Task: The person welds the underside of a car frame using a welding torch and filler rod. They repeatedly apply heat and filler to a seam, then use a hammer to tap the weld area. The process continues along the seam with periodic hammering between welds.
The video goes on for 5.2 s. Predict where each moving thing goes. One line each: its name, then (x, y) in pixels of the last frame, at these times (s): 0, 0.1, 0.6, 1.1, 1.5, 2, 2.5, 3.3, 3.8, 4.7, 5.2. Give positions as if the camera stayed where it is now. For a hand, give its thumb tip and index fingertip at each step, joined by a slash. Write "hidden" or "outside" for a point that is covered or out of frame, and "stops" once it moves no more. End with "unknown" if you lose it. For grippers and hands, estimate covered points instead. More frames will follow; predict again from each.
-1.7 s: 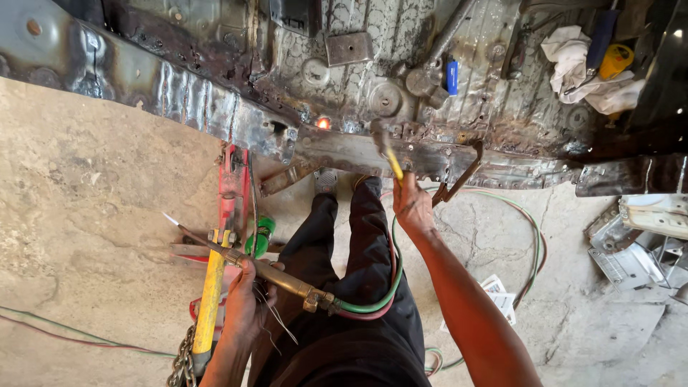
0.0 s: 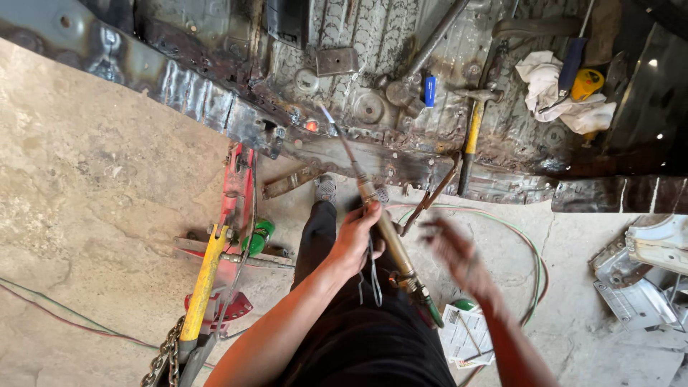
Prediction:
brass gas welding torch: (385, 229) (395, 226) (403, 210) (395, 208) (392, 208) (393, 208) (395, 209) (389, 208) (391, 209) (393, 209) (402, 210)
bent filler wire: (372, 274) (383, 269) (385, 258) (376, 257) (376, 258) (375, 259) (377, 258) (371, 258) (372, 259) (376, 258) (383, 260)
left hand: (377, 204)/(386, 219) (390, 202)/(399, 219) (408, 205)/(410, 215) (403, 208)/(406, 217) (399, 204)/(402, 213) (398, 204)/(401, 215) (400, 205)/(402, 214) (394, 204)/(397, 213) (396, 206)/(398, 215) (398, 204)/(401, 212) (408, 208)/(411, 217)
right hand: (434, 237)/(437, 207) (418, 279)/(424, 240) (405, 260)/(415, 233) (400, 255)/(409, 230) (401, 252)/(407, 227) (400, 255)/(408, 230) (399, 255)/(408, 230) (395, 254)/(402, 229) (392, 267)/(405, 231) (394, 263)/(406, 227) (402, 267)/(415, 231)

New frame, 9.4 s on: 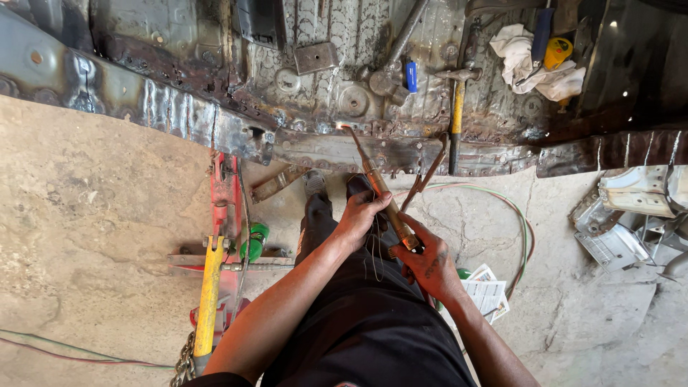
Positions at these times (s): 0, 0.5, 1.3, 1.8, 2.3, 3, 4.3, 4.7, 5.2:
brass gas welding torch: (384, 197) (394, 198) (389, 198) (359, 224) (290, 268) (281, 274) stops
yellow-handled hammer: (457, 111) (457, 111) (457, 111) (457, 111) (477, 128) (378, 165) (368, 160) (370, 163) (362, 161)
bent filler wire: (373, 246) (381, 249) (375, 248) (358, 278) (309, 306) (297, 313) stops
left hand: (388, 193)/(390, 199) (399, 195)/(400, 204) (394, 197)/(396, 203) (362, 227)/(365, 229) (289, 268)/(298, 265) (273, 271)/(283, 270) (276, 268)/(286, 267) stops
right hand: (395, 251)/(399, 214) (404, 253)/(411, 217) (399, 254)/(406, 217) (442, 191)/(453, 167) (465, 156)/(467, 163) (382, 186)/(387, 185) (378, 186)/(386, 183) (374, 186)/(381, 185) (373, 188)/(375, 182)

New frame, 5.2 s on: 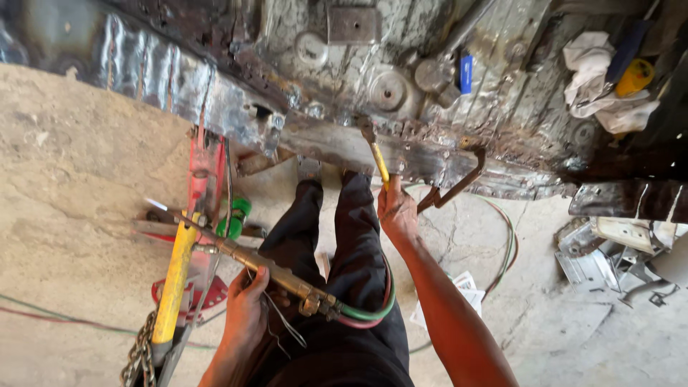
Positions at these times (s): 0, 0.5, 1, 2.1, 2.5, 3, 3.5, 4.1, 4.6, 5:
brass gas welding torch: (269, 269) (269, 270) (267, 269) (285, 270) (325, 252) (413, 236) (444, 251) (483, 272) (443, 250) (384, 256)
yellow-handled hammer: (380, 161) (390, 166) (392, 158) (532, 120) (523, 124) stops
bent filler wire: (282, 320) (281, 320) (281, 320) (294, 318) (323, 313) (369, 281) (387, 221) (425, 90) (309, 231) (337, 254)
left hand: (261, 267)/(271, 264) (261, 268)/(271, 265) (262, 268)/(272, 264) (285, 272)/(294, 265) (332, 262)/(337, 257) (396, 267)/(395, 240) (643, 180)/(650, 156) (427, 153)/(417, 146) (314, 212)/(317, 210) (336, 226)/(343, 229)
right hand: (382, 190)/(386, 184) (390, 189)/(396, 186) (388, 185)/(394, 184) (510, 158)/(529, 137) (425, 272)/(411, 232) (415, 320)/(436, 272) (467, 247)/(497, 212) (458, 362)/(492, 315) (439, 330)/(461, 285) (411, 329)/(413, 270)

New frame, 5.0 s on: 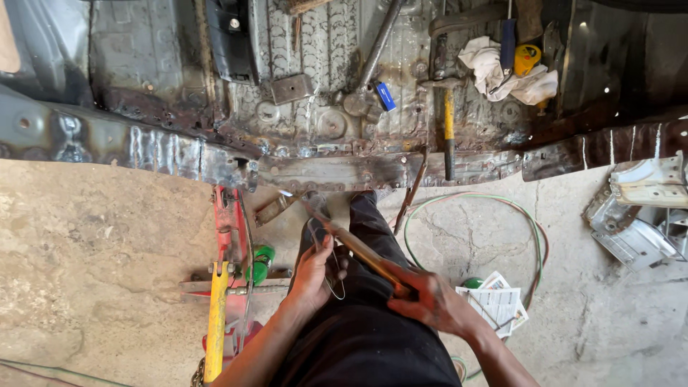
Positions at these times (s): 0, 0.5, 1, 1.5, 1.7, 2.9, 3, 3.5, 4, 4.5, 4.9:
brass gas welding torch: (360, 250) (332, 267) (336, 301) (333, 310) (337, 316) (337, 322) (337, 324) (338, 323) (337, 321) stops
yellow-handled hammer: (448, 118) (448, 118) (455, 111) (367, 193) (366, 204) (362, 165) (359, 171) (362, 166) (356, 165) (360, 170) (368, 169)
bent filler wire: (331, 263) (340, 300) (353, 328) (353, 332) (356, 339) (359, 345) (359, 346) (360, 345) (359, 344) stops
left hand: (324, 239)/(332, 242) (314, 258)/(337, 262) (312, 298)/(338, 295) (309, 312)/(333, 301) (311, 321)/(334, 309) (313, 327)/(335, 314) (314, 327)/(335, 315) (314, 328)/(336, 315) (313, 326)/(335, 313) stops
right hand: (395, 307)/(389, 258) (402, 254)/(391, 230) (450, 129)/(459, 124) (391, 204)/(383, 187) (386, 197)/(378, 188) (384, 175)/(379, 170) (382, 171)/(380, 166) (383, 176)/(383, 170) (380, 172)/(378, 166) (382, 178)/(384, 173) (391, 181)/(391, 178)

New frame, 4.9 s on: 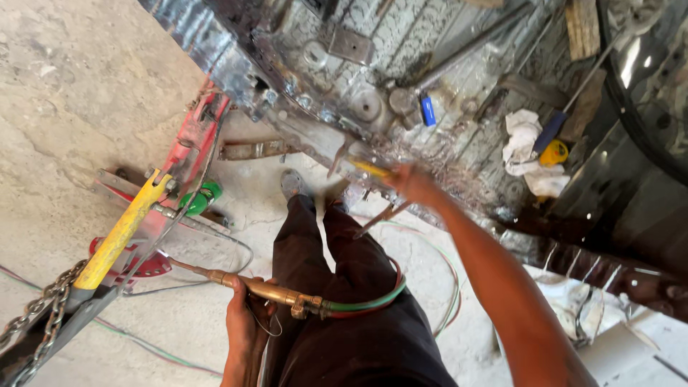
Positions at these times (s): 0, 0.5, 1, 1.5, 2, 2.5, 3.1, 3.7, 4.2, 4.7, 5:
yellow-handled hammer: (370, 168) (353, 220) (345, 224) (343, 224) (370, 165) (349, 148) (380, 156) (366, 156) (374, 160) (334, 214) (353, 170)
right hand: (380, 190)/(380, 188) (376, 219)/(374, 213) (368, 217)/(371, 213) (361, 223)/(361, 216) (376, 184)/(379, 179) (349, 168)/(357, 165) (376, 174)/(377, 174) (369, 175)/(379, 170) (373, 177)/(384, 172) (358, 226)/(359, 215) (371, 188)/(369, 181)

